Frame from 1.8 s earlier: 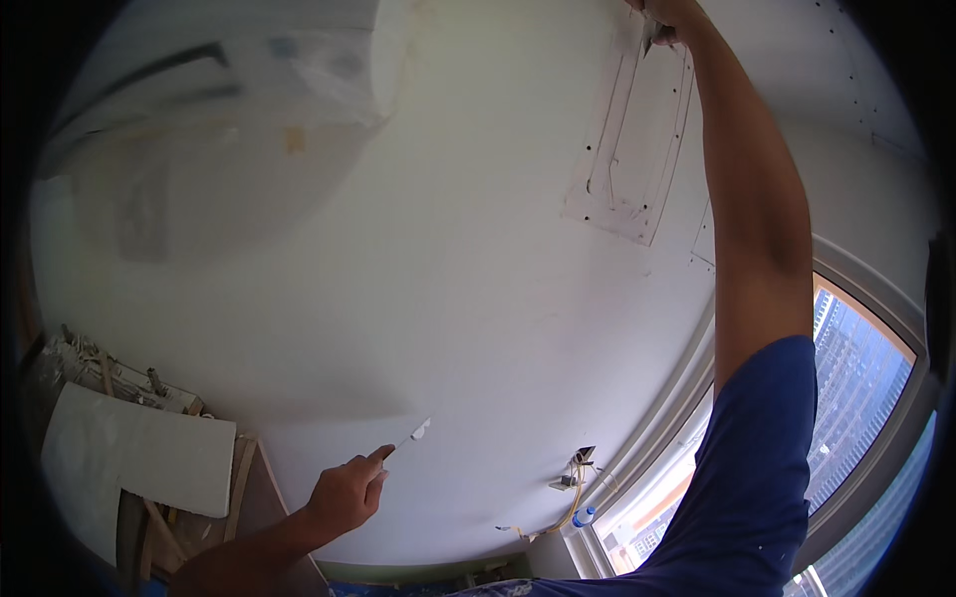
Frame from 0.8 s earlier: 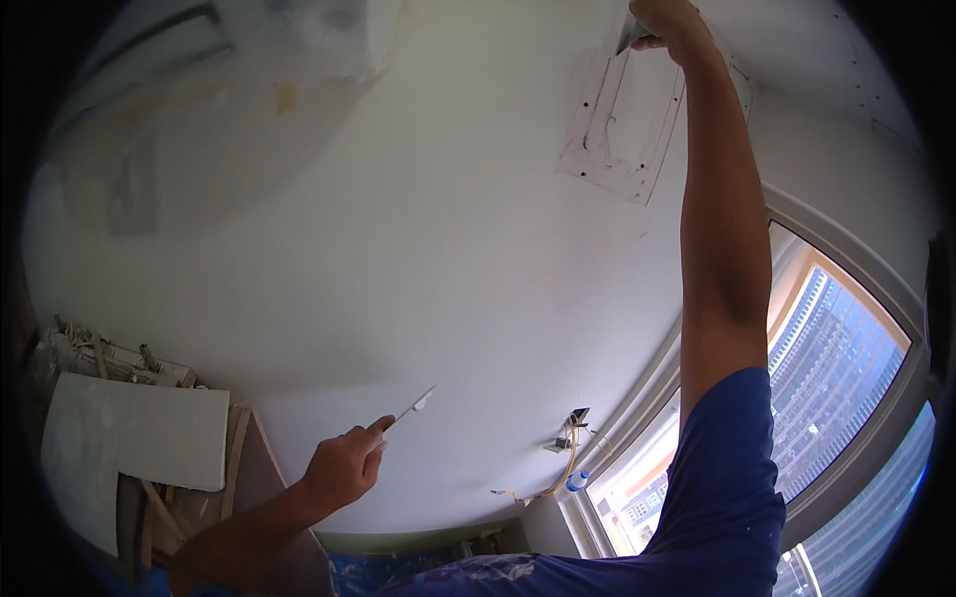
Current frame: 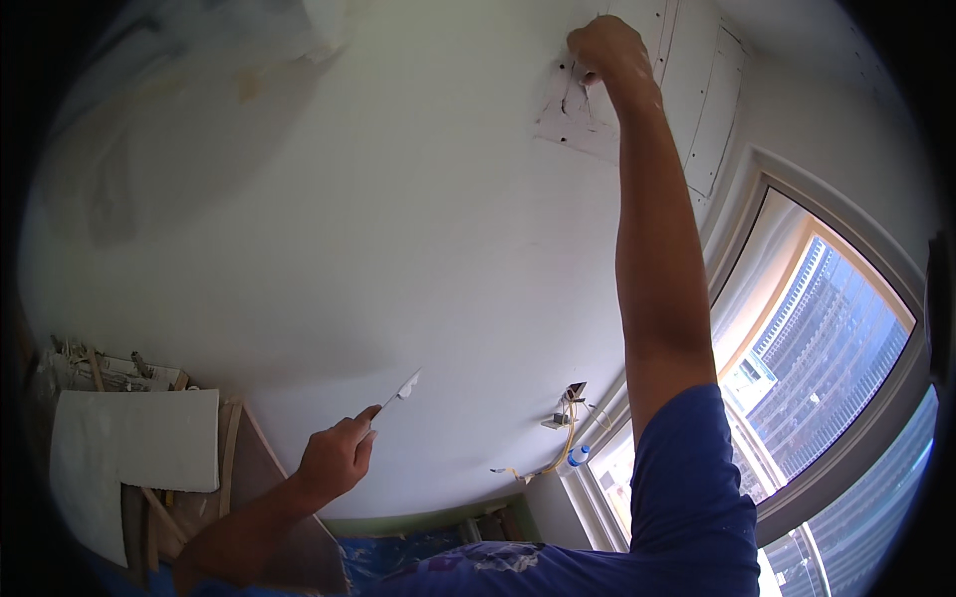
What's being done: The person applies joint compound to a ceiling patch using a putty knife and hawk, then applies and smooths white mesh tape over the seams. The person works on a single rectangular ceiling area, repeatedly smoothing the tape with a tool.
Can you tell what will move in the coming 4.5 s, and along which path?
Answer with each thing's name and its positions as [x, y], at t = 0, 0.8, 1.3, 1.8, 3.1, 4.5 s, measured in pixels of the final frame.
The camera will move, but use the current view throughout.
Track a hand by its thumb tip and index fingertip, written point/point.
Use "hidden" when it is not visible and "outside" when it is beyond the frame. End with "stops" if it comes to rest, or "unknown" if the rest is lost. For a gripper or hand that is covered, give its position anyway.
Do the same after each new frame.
rectangular metal scraper blade: [583, 75] [471, 376] [456, 425] [459, 391] [694, 156] [681, 96]
left hand: [373, 436]/[375, 408] [367, 426]/[387, 414] [369, 444]/[366, 413] [375, 440]/[383, 441] [369, 438]/[376, 409] [361, 439]/[367, 414]
right hand: [583, 43]/[586, 51] [478, 386]/[470, 368] [474, 418]/[457, 415] [478, 412]/[466, 381] [693, 170]/[693, 157] [710, 115]/[675, 87]

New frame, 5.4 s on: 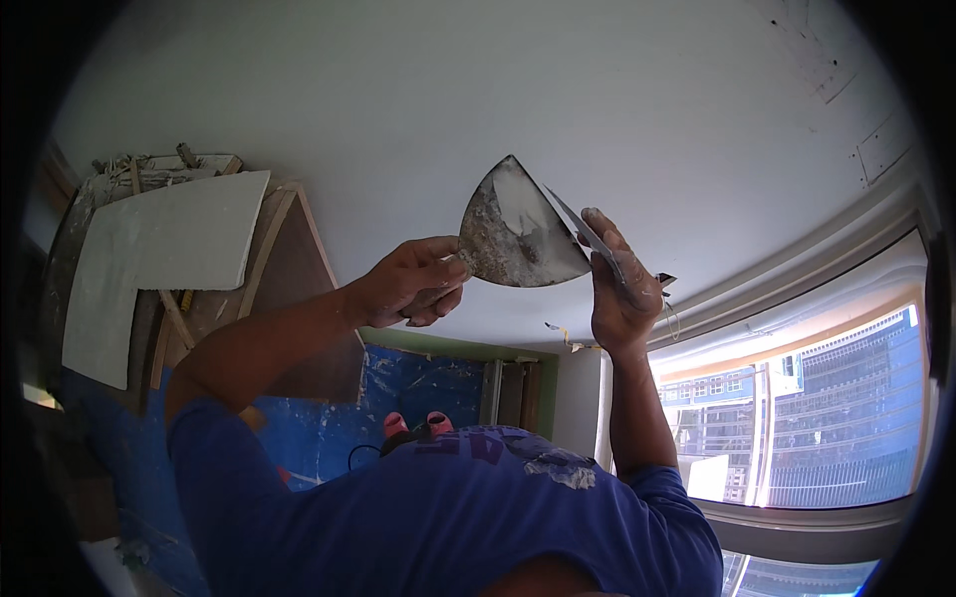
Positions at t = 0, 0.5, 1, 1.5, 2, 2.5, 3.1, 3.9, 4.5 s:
wide putty knife with handle: [508, 236] [492, 216] [505, 274] [491, 252] [482, 238] [482, 240] [484, 238] [500, 259] [312, 296]
rectangular metal scraper blade: [590, 239] [651, 283] [574, 254] [878, 103] [833, 116] [812, 109] [764, 110] [512, 39] [111, 236]
left hand: [461, 261]/[482, 261] [463, 252]/[468, 261] [473, 308]/[477, 291] [456, 285]/[457, 265] [449, 274]/[445, 257] [448, 276]/[446, 257] [453, 273]/[450, 253] [457, 294]/[451, 272] [310, 345]/[302, 328]
right hand: [595, 258]/[597, 230] [649, 300]/[646, 288] [576, 268]/[565, 259] unknown

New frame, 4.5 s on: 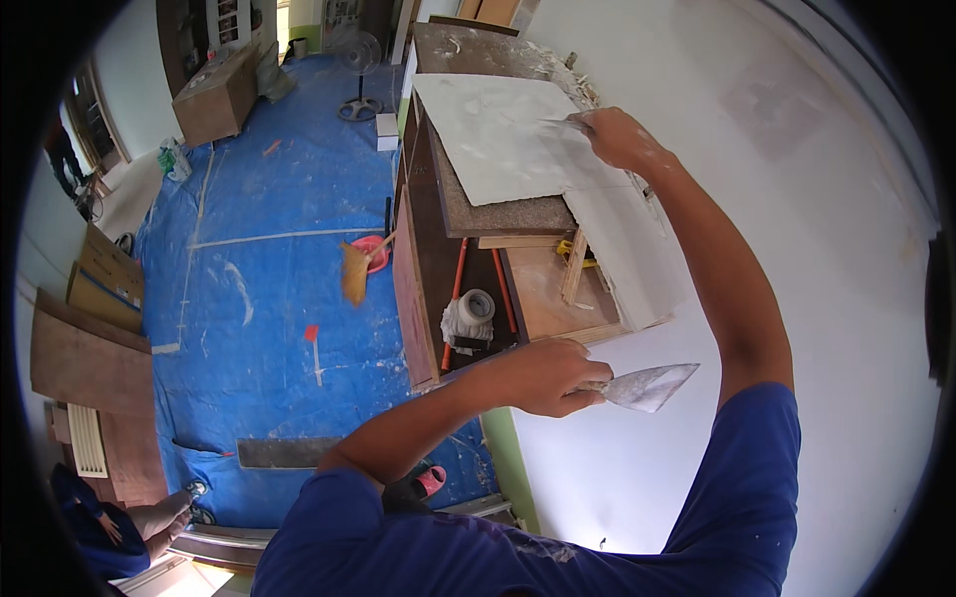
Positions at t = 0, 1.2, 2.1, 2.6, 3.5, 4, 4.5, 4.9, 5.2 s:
wide putty knife with handle: [636, 390] [772, 463] [751, 494] [728, 502] [620, 367] [627, 362] [616, 360] [631, 365] [618, 360]
rectangular metal scraper blade: [571, 124] [786, 537] [752, 558] [754, 557] hidden hidden hidden hidden hidden
left hand: [596, 403]/[595, 385] [736, 484]/[747, 469] [713, 505]/[704, 506] [689, 494]/[718, 492] [580, 365]/[578, 354] [593, 365]/[590, 354] [571, 359]/[571, 345] [596, 366]/[593, 355] [571, 360]/[575, 344]
right hand: [588, 133]/[574, 126] [778, 557]/[775, 531] [734, 569]/[739, 553] [747, 581]/[753, 553] unknown

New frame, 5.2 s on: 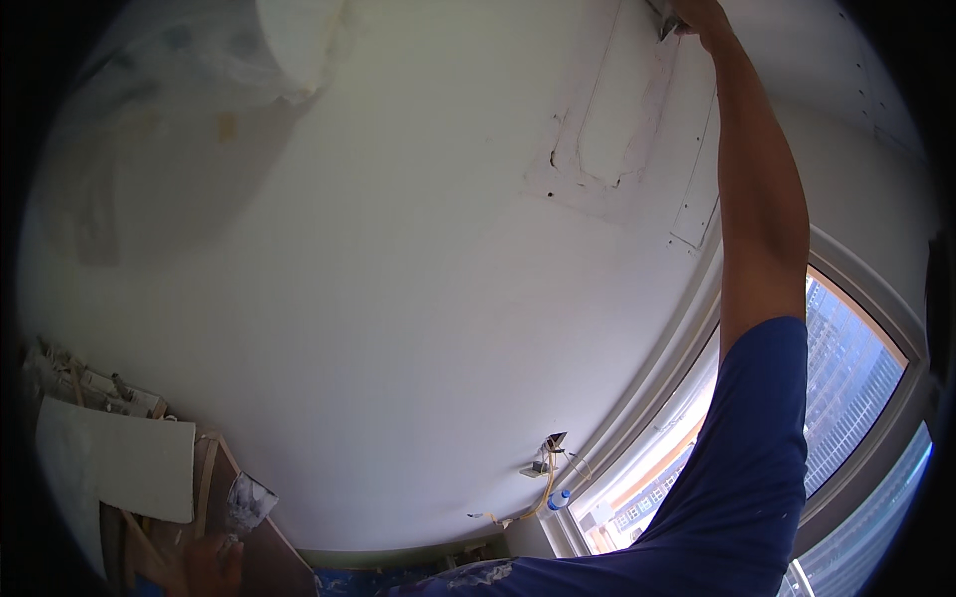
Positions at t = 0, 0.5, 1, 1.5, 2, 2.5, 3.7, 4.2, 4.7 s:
wide putty knife with handle: [248, 506] [249, 504] [247, 503] [246, 502] [242, 499] [235, 498] [239, 490] [327, 475] [239, 519]
rectangular metal scraper blade: [666, 18] [681, 27] [642, 16] [635, 21] [632, 6] [675, 9] [710, 48] [405, 430] [341, 435]
left hand: [238, 553]/[226, 542] [240, 548]/[229, 545] [240, 547]/[230, 547] [239, 548]/[228, 541] [235, 545]/[223, 538] [230, 543]/[217, 538] [226, 532]/[213, 527] [310, 524]/[322, 533] [261, 576]/[270, 586]
right hand: outside/[674, 5] [686, 13]/[682, 20] [655, 31]/[647, 14] [652, 28]/[645, 8] [648, 27]/[640, 12] [692, 19]/[688, 8] [721, 62]/[717, 45] [409, 435]/[393, 429] [358, 443]/[334, 430]

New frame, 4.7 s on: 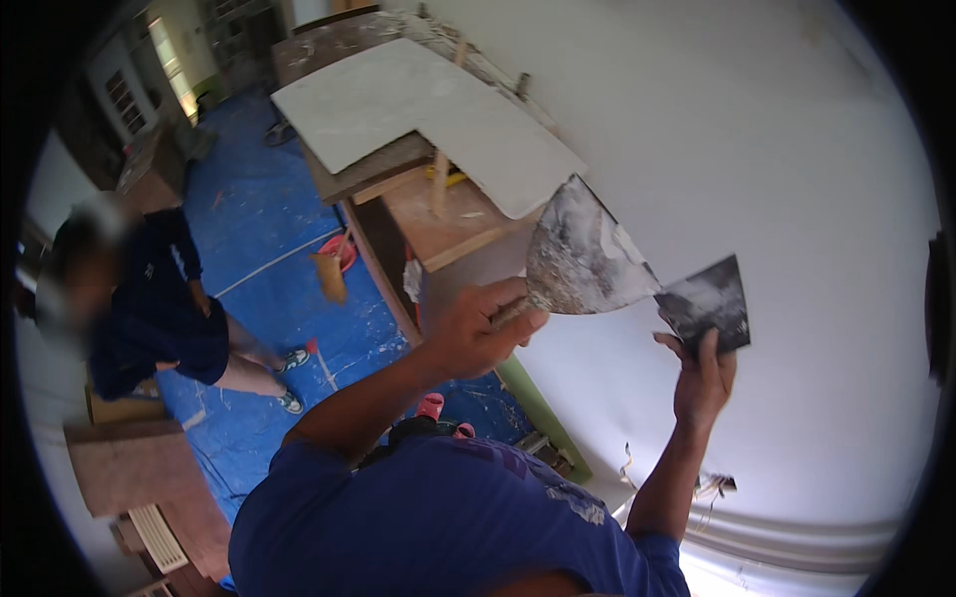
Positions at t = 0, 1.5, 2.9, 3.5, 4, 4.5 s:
wide putty knife with handle: [577, 263] [605, 262] [672, 362] [662, 312] [602, 295] [589, 304]
rectangular metal scraper blade: [707, 307] [696, 266] [715, 399] [822, 401] hidden hidden
left hand: [532, 313]/[520, 324] [551, 298]/[567, 311] [619, 380]/[619, 384] [615, 320]/[637, 303] [564, 287]/[575, 279] [548, 296]/[554, 285]
right hand: [712, 327]/[704, 298] [673, 277]/[666, 243] [711, 419]/[718, 394] [840, 440]/[835, 396] unknown

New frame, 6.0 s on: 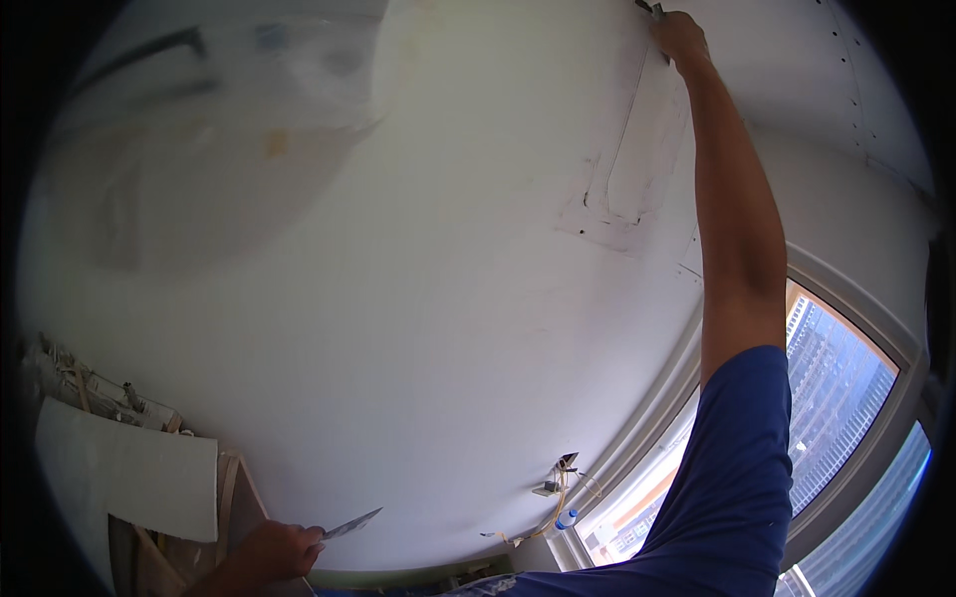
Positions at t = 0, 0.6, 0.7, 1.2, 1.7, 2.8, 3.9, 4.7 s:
wide putty knife with handle: [345, 528] [348, 531] [348, 530] [338, 487] [349, 502] [220, 571] [477, 492] [436, 486]
rectangular metal scraper blade: [654, 18] [652, 5] [653, 5] [595, 316] hidden [90, 388] [562, 478] [528, 510]
left hand: [320, 552]/[312, 542] [322, 555]/[311, 546] [322, 552]/[311, 543] [314, 528]/[324, 530] [346, 564]/[353, 579] [262, 592]/[246, 583] [449, 534]/[454, 509] [447, 540]/[434, 515]
right hand: [659, 27]/[663, 31] [668, 20]/[664, 13] [671, 27]/[659, 10] [592, 338]/[600, 300] [403, 455]/[363, 441] [103, 374]/[91, 390] [589, 479]/[553, 470] [559, 515]/[527, 499]

